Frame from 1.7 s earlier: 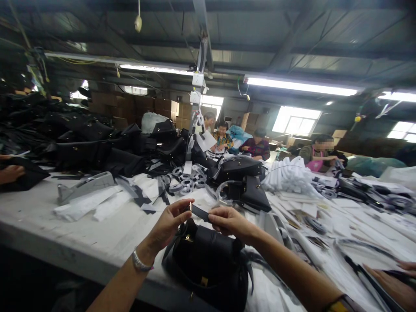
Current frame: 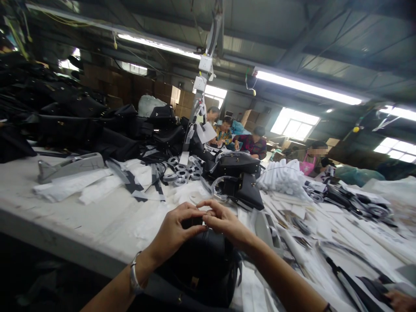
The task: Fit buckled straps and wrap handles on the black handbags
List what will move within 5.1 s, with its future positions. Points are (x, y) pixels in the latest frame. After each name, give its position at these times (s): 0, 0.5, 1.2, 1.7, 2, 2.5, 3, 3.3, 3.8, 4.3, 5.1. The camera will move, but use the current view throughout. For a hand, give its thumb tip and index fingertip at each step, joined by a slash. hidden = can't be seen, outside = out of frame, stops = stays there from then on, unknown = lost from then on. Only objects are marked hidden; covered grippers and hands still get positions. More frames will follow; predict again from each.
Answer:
black leather handbag: (200, 264) (200, 263) (201, 265) (200, 267) (198, 273) (199, 267) (200, 268) (199, 265) (205, 263) (200, 264) (197, 267)
black leather strap: (195, 222) (198, 216) (203, 221) (204, 217) (200, 214) (218, 196) (242, 201) (238, 205) (235, 209) (230, 211) (225, 209)
left hand: (206, 227)/(208, 215) (204, 220)/(205, 214) (198, 227)/(200, 215) (203, 224)/(207, 214) (199, 219)/(203, 213) (216, 237)/(220, 228) (216, 228)/(220, 218) (217, 221)/(219, 212) (217, 221)/(217, 214) (219, 221)/(220, 213) (217, 218)/(219, 207)
right hand: (204, 218)/(198, 207) (206, 213)/(206, 211) (211, 216)/(205, 209) (213, 199)/(212, 186) (189, 213)/(190, 195) (233, 159)/(204, 154) (216, 219)/(215, 216) (244, 198)/(240, 201) (232, 213)/(229, 206) (242, 204)/(237, 205) (227, 209)/(223, 205)

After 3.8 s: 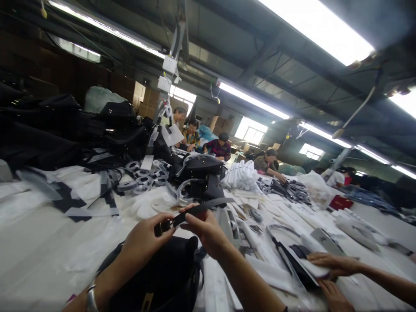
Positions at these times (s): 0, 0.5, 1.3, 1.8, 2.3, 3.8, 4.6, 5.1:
black leather handbag: (159, 277) (153, 281) (147, 286) (157, 283) (154, 284) (142, 286) (131, 292) (131, 292)
black leather strap: (194, 211) (189, 214) (183, 213) (186, 195) (163, 171) (140, 228) (94, 226) (105, 181)
left hand: (176, 227)/(177, 219) (177, 227)/(180, 218) (175, 224)/(178, 212) (177, 226)/(173, 217) (172, 220)/(174, 216) (148, 231)/(151, 219) (6, 242)/outside (118, 226)/(123, 208)
right hand: (189, 216)/(187, 209) (201, 205)/(197, 207) (185, 213)/(183, 209) (174, 225)/(170, 215) (173, 192)/(166, 177) (152, 234)/(153, 222) (160, 222)/(160, 217) (105, 183)/(119, 197)

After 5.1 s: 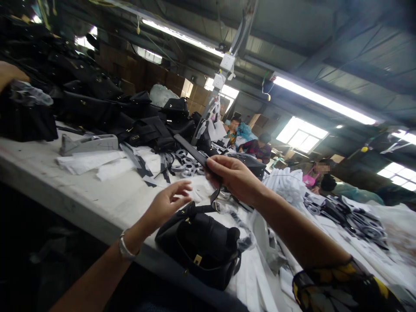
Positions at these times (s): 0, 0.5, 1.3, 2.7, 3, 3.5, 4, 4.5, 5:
black leather handbag: (200, 248) (202, 250) (202, 248) (201, 247) (200, 248) (206, 244) (210, 244) (202, 242) (206, 244)
black leather strap: (203, 161) (209, 208) (189, 215) (182, 213) (167, 215) (209, 206) (217, 208) (211, 210) (218, 209)
left hand: (191, 197)/(192, 184) (192, 221)/(193, 214) (191, 222)/(195, 211) (173, 209)/(171, 198) (140, 217)/(138, 211) (209, 211)/(215, 209) (215, 213)/(212, 212) (209, 213)/(215, 213) (220, 215)/(212, 214)
right hand: (206, 163)/(208, 175) (215, 209)/(212, 216) (198, 214)/(206, 221) (193, 217)/(194, 213) (194, 219)/(187, 206) (232, 210)/(227, 215) (233, 205)/(222, 202) (232, 206)/(220, 202) (238, 206)/(226, 202)

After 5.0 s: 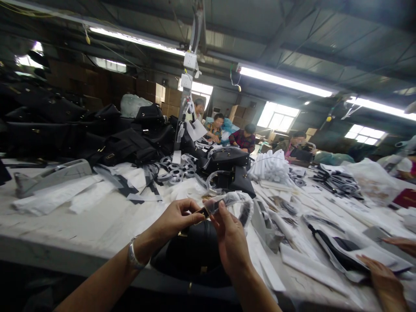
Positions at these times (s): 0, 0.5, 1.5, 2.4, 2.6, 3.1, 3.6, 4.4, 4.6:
black leather handbag: (192, 253) (193, 253) (195, 251) (201, 244) (208, 230) (207, 229) (201, 230) (199, 231) (198, 229)
black leather strap: (203, 211) (206, 211) (206, 215) (195, 212) (173, 238) (190, 226) (188, 224) (189, 224) (190, 221)
left hand: (206, 217)/(199, 217) (205, 216)/(201, 218) (208, 212)/(210, 214) (203, 210)/(196, 221) (199, 198)/(199, 206) (187, 230)/(186, 226) (184, 230)/(185, 227) (187, 229)/(185, 230) (187, 228)/(188, 226)
right hand: (221, 204)/(210, 202) (222, 204)/(211, 202) (192, 220)/(201, 210) (241, 207)/(234, 215) (237, 187)/(233, 191) (199, 239)/(199, 228) (191, 236)/(193, 232) (191, 230)/(198, 238) (193, 228)/(196, 233)

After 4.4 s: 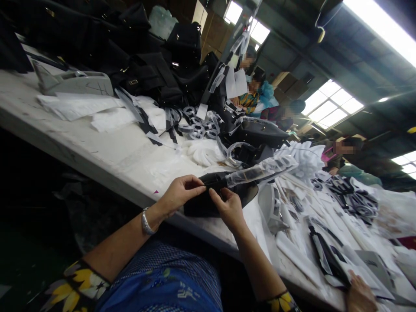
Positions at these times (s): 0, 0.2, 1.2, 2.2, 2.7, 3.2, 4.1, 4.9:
black leather handbag: (218, 194) (217, 192) (222, 193) (231, 194) (235, 197) (236, 196) (239, 198) (244, 197)
black leather strap: (209, 184) (211, 180) (215, 184) (215, 205) (219, 220) (217, 228) (212, 230) (205, 230)
clear plastic wrapping strip: hidden hidden hidden hidden (182, 144) (179, 142) (186, 136) (190, 244)
left hand: (206, 188)/(204, 187) (208, 187)/(207, 185) (213, 190)/(209, 187) (216, 207)/(212, 202) (219, 223)/(217, 221) (180, 150)/(176, 150) (186, 142)/(184, 142) (180, 227)/(174, 220)
right hand: (210, 190)/(213, 199) (212, 189)/(212, 193) (215, 192)/(214, 200) (234, 193)/(229, 198) (223, 216)/(218, 221) (223, 221)/(214, 227) (219, 223)/(210, 223) (228, 220)/(222, 216)

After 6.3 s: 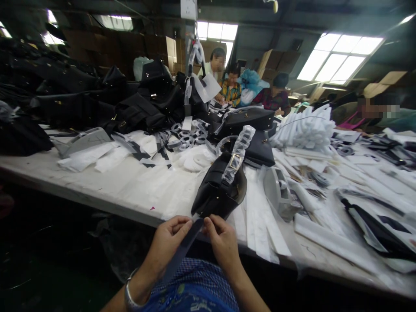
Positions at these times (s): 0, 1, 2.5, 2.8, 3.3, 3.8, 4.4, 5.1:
black leather strap: (190, 237) (202, 215) (207, 212) (203, 213) (202, 213) (203, 213) (204, 215) (205, 217)
clear plastic wrapping strip: (183, 248) (212, 213) (214, 210) (213, 211) (211, 211) (212, 211) (204, 212) (202, 214)
left hand: (194, 223)/(195, 223) (201, 211)/(194, 208) (207, 221)/(205, 219) (203, 221)/(197, 216) (203, 220)/(197, 216) (205, 221)/(200, 217) (204, 219)/(205, 216) (203, 220)/(202, 235)
right hand: (205, 218)/(202, 222) (210, 202)/(206, 212) (212, 209)/(205, 227) (296, 195)/(292, 193) (307, 190)/(300, 194) (297, 212)/(297, 219) (206, 205)/(207, 219) (207, 215)/(202, 218)

